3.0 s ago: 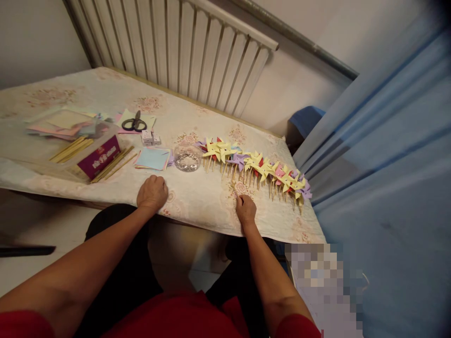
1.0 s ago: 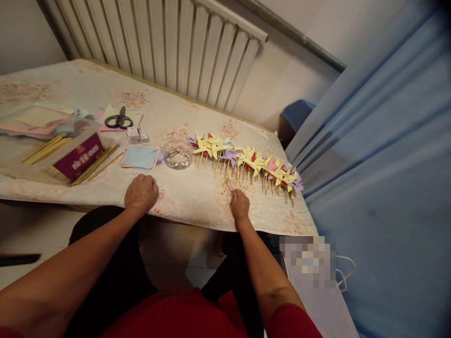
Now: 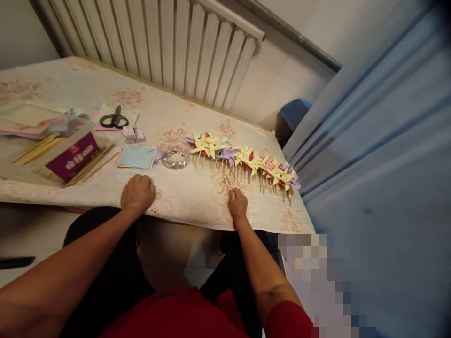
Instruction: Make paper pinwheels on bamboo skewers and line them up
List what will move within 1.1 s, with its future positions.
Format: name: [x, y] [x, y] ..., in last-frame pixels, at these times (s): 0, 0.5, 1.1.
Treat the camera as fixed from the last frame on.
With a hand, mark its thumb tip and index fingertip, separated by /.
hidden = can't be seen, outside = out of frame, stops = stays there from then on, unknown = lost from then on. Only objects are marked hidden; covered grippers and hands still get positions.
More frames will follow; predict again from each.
bamboo skewer: [229, 184] [230, 185] [206, 178]
right hand: [233, 191]/[230, 193] [234, 192]/[231, 196] [210, 185]/[210, 187]

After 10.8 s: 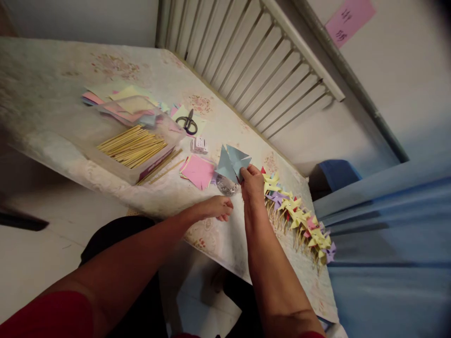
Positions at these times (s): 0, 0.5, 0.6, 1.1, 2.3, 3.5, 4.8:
light blue paper square: [232, 163] [247, 185] [249, 189] [249, 202] [234, 233] [226, 231] [227, 233]
left hand: [232, 213]/[232, 210] [239, 195]/[241, 193] [237, 189]/[240, 192] [242, 206]/[239, 205] [238, 206]/[230, 211] [224, 216]/[225, 213] [221, 227]/[220, 217]
right hand: [241, 169]/[239, 167] [255, 191]/[255, 188] [255, 195]/[256, 192] [254, 207]/[255, 206] [243, 235]/[241, 234] [234, 210]/[231, 209] [234, 207]/[231, 205]

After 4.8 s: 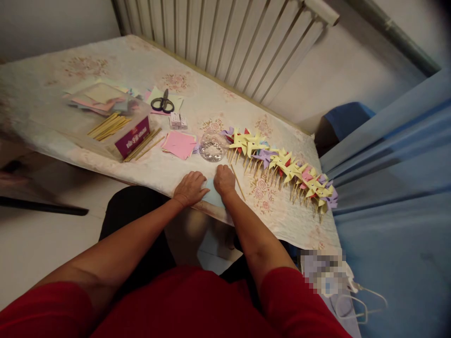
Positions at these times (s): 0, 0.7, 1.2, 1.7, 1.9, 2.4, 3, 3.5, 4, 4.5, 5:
left hand: [208, 189]/[205, 182] [207, 188]/[206, 182] [213, 190]/[217, 182] [215, 200]/[219, 186] [215, 201]/[218, 186] [211, 202]/[214, 185] [212, 207]/[217, 190] [207, 209]/[213, 193] [201, 210]/[209, 195] [201, 194]/[202, 186] [209, 188]/[207, 187]
right hand: [220, 172]/[218, 171] [228, 180]/[223, 173] [212, 206]/[216, 188] [211, 207]/[216, 188] [211, 206]/[216, 188] [211, 207]/[216, 189] [211, 206]/[216, 189] [212, 206]/[217, 188] [212, 206]/[217, 188] [211, 207]/[217, 189] [217, 204]/[225, 186]

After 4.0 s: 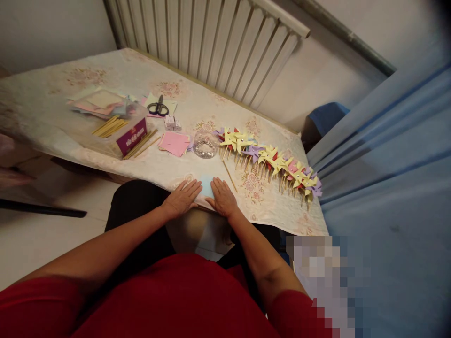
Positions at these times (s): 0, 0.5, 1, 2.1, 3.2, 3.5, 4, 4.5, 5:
light blue paper square: [206, 188] [206, 188] [209, 183] [218, 161] stops
left hand: [196, 202]/[203, 188] [195, 187]/[196, 181] [203, 182]/[201, 181] [218, 166]/[222, 162] [220, 167]/[223, 162] [221, 166]/[224, 162] [222, 168]/[224, 164] [222, 170]/[222, 168] [224, 171]/[221, 170]
right hand: [206, 199]/[210, 183] [205, 199]/[210, 183] [211, 196]/[218, 180] [232, 188]/[234, 184] [225, 179]/[223, 176] [225, 180]/[223, 175] [226, 181]/[224, 176] [227, 176]/[224, 177] [227, 174]/[223, 177]

